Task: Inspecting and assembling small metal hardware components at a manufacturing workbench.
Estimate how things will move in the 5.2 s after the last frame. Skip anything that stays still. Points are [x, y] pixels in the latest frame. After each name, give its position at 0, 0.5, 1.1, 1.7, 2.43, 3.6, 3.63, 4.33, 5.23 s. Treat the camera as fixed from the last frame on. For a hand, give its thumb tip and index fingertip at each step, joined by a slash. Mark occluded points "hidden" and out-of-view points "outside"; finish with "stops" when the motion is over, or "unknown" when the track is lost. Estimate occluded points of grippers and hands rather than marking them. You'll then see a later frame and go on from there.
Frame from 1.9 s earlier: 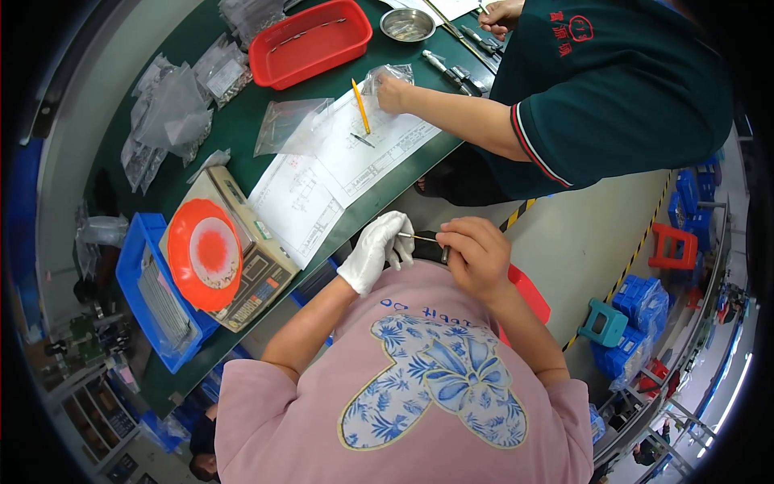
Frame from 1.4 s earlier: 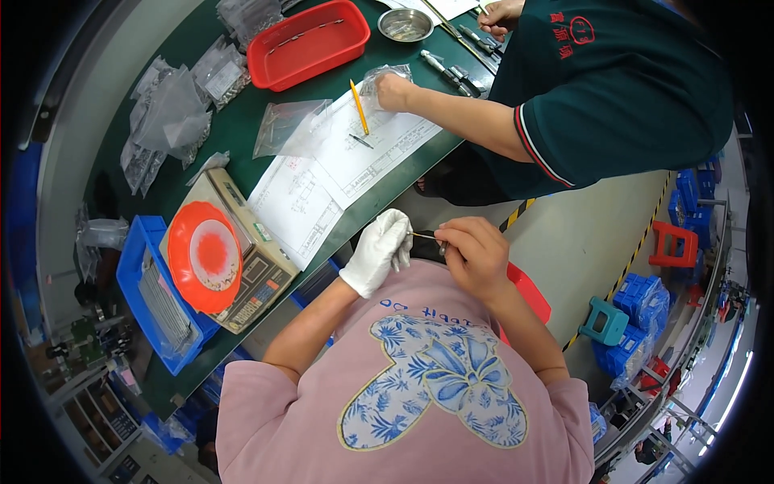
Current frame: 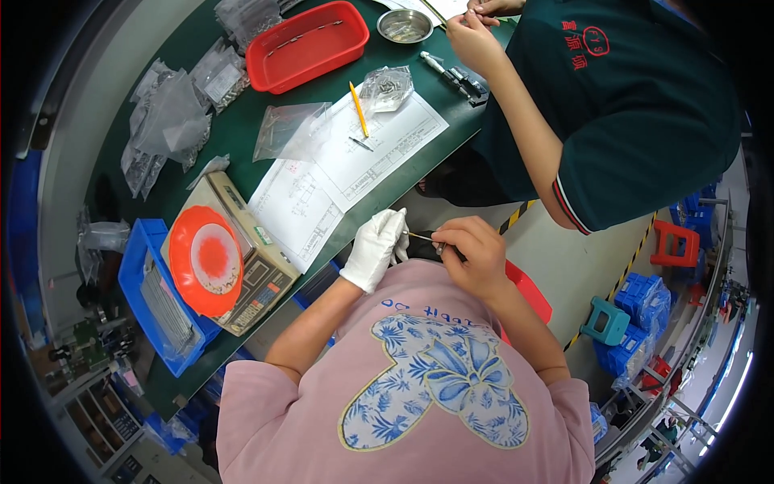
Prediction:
metal T-handle tool: [433, 241] [428, 246] [435, 242] [444, 236] [458, 244] [461, 233] [460, 232] [481, 255] [479, 252]
small metal sleeve: [405, 232] [398, 239] [407, 240] hidden hidden [288, 63] [288, 63] hidden hidden
left hand: [402, 211]/[400, 238] [402, 208]/[400, 241] [408, 218]/[403, 248] [375, 210]/[373, 233] [332, 180]/[336, 178] [337, 58]/[335, 53] [354, 70]/[352, 66] [388, 89]/[381, 90] [420, 212]/[418, 213]
right hand: [446, 243]/[441, 239] [441, 248]/[437, 243] [442, 245]/[438, 238] [449, 240]/[451, 225] [461, 248]/[464, 234] [462, 238]/[469, 225] [463, 239]/[470, 225] [481, 261]/[489, 249] [461, 257]/[467, 248]

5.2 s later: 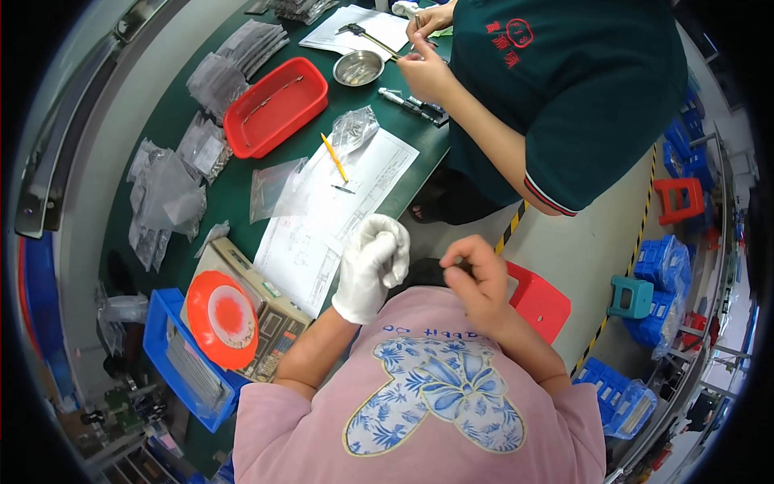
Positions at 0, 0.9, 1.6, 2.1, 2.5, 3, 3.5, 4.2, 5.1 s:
metal T-handle tool: [460, 263] [408, 279] [446, 251] [437, 246] [406, 263] [390, 283] [437, 246] [438, 244] [444, 243]
left hand: [395, 240]/[394, 240] [414, 229]/[381, 226] [393, 234]/[442, 268] [394, 206]/[437, 231] [395, 195]/[393, 216] [394, 218]/[414, 218] [399, 226]/[415, 208] [396, 226]/[402, 235] [404, 250]/[410, 237]
right hand: [444, 272]/[447, 262] [400, 277]/[407, 273] [420, 251]/[418, 241] [415, 251]/[417, 238] [396, 256]/[401, 248] [385, 276]/[383, 268] [423, 243]/[424, 233] [436, 245]/[440, 239] [443, 249]/[435, 224]

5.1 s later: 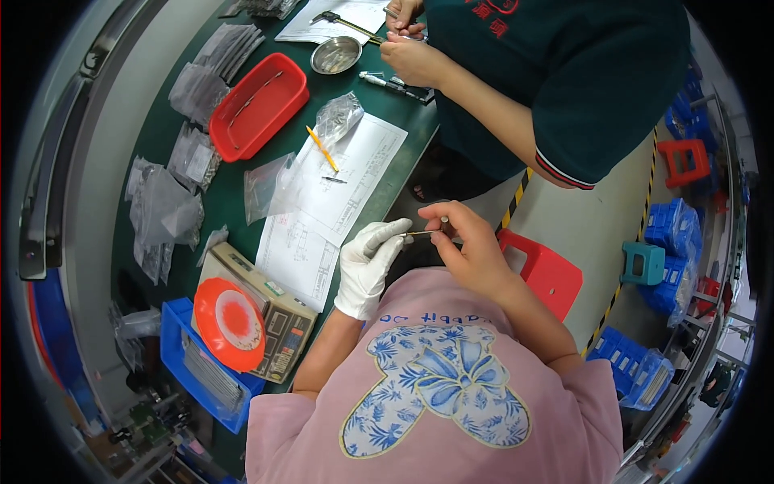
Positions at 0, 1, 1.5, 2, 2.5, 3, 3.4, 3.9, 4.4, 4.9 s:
metal T-handle tool: [438, 227] [433, 248] [438, 253] [434, 260] [443, 254] [437, 263] [442, 264] [439, 287] [449, 264] [450, 263]
small metal sleeve: [404, 235] [398, 248] [401, 252] [404, 259] [406, 255] [406, 261] [408, 261] [409, 270] [407, 262] [411, 256]
left hand: [398, 238]/[403, 224] [394, 255]/[393, 242] [392, 257]/[393, 247] [393, 261]/[396, 250] [397, 259]/[399, 248] [396, 264]/[397, 253] [396, 263]/[398, 253] [399, 269]/[403, 260] [403, 268]/[409, 259] [401, 259]/[409, 253]
right hand: [438, 234]/[426, 209] [436, 248]/[428, 232] [450, 260]/[429, 220] [433, 268]/[425, 251] [439, 269]/[436, 216] [439, 273]/[435, 245] [443, 261]/[429, 290] [446, 281]/[427, 267] [439, 266]/[429, 284] [438, 265]/[428, 278]

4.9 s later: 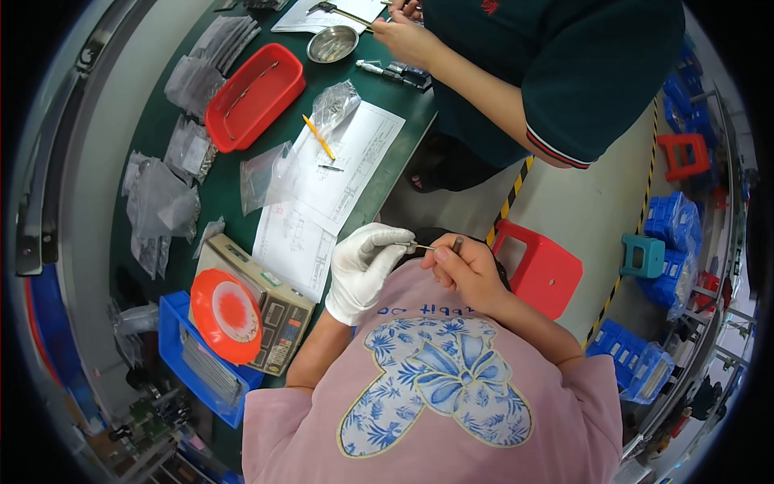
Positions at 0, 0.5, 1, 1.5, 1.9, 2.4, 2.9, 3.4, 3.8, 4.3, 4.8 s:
metal T-handle tool: [449, 249] [448, 249] [447, 243] [441, 247] [440, 245] [443, 255] [438, 254] [440, 254] [426, 250] [449, 234] [484, 230]
left hand: [398, 246]/[406, 240] [397, 242]/[411, 235] [398, 245]/[402, 228] [397, 250]/[399, 237] [394, 249]/[394, 239] [397, 255]/[398, 245] [395, 253]/[399, 243] [392, 251]/[394, 243] [393, 242]/[399, 255] [429, 226]/[427, 236] [460, 221]/[450, 233]
right hand: [437, 252]/[426, 265] [436, 251]/[426, 266] [436, 246]/[428, 260] [437, 250]/[436, 240] [435, 254]/[431, 235] [440, 256]/[436, 224] [439, 263]/[437, 242] [443, 265]/[433, 240] [439, 263]/[441, 255] [461, 237]/[467, 241] [484, 241]/[493, 237]

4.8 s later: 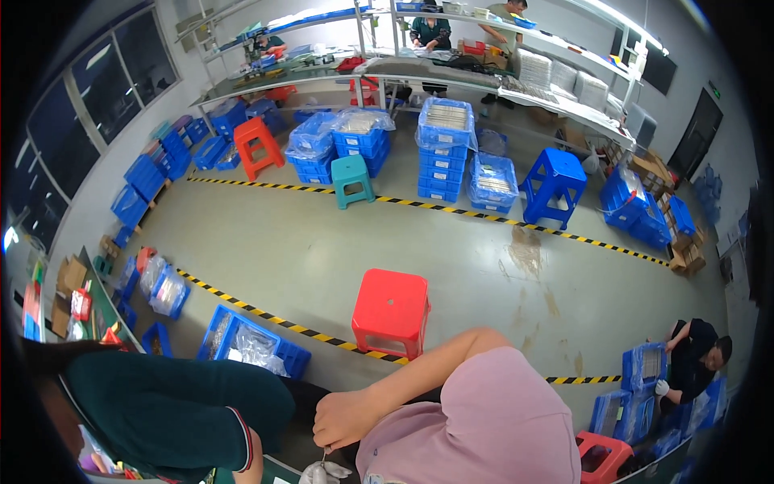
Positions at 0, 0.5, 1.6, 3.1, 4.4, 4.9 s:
metal T-handle tool: [324, 453] [335, 454] [335, 460] [338, 454] [341, 464] [337, 460]
left hand: [323, 470]/[336, 471] [330, 465]/[343, 467] [344, 480]/[342, 479] [343, 482]/[337, 480] outside/[342, 483] outside/[347, 478]
right hand: [332, 452]/[330, 441] [338, 447]/[339, 437] [329, 465]/[328, 452] [347, 463]/[352, 456] [338, 466]/[335, 454] [338, 462]/[333, 454]

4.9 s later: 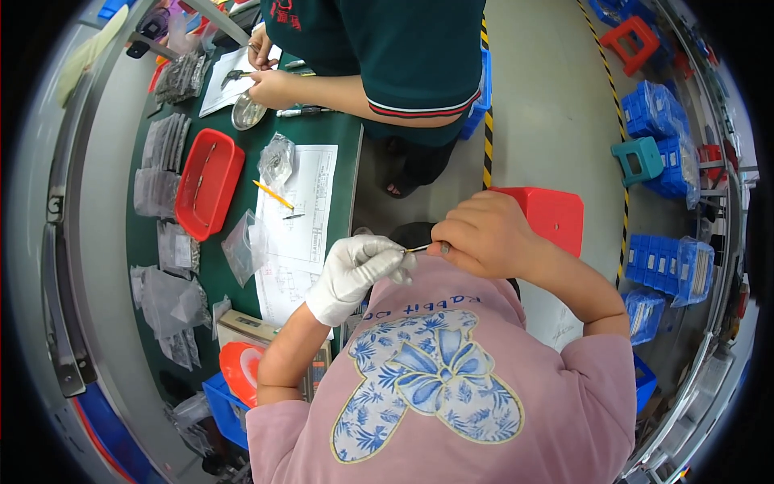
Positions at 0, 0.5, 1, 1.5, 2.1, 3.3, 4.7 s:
metal T-handle tool: [438, 248] [447, 252] [423, 224] [414, 238] [407, 234] [419, 227] [415, 239]
small metal sleeve: [406, 252] [410, 257] [403, 248] [396, 241] [390, 236] [392, 243] [382, 252]
left hand: [396, 254]/[407, 262] [403, 251]/[412, 273] [393, 238]/[398, 246] [389, 241]/[400, 245] [378, 237]/[393, 245] [379, 249]/[382, 248] [375, 257]/[377, 264]
right hand: [436, 250]/[447, 241] [442, 250]/[460, 244] [430, 233]/[436, 228] [416, 238]/[427, 230] [412, 237]/[420, 229] [414, 237]/[426, 231] [425, 233]/[413, 215]

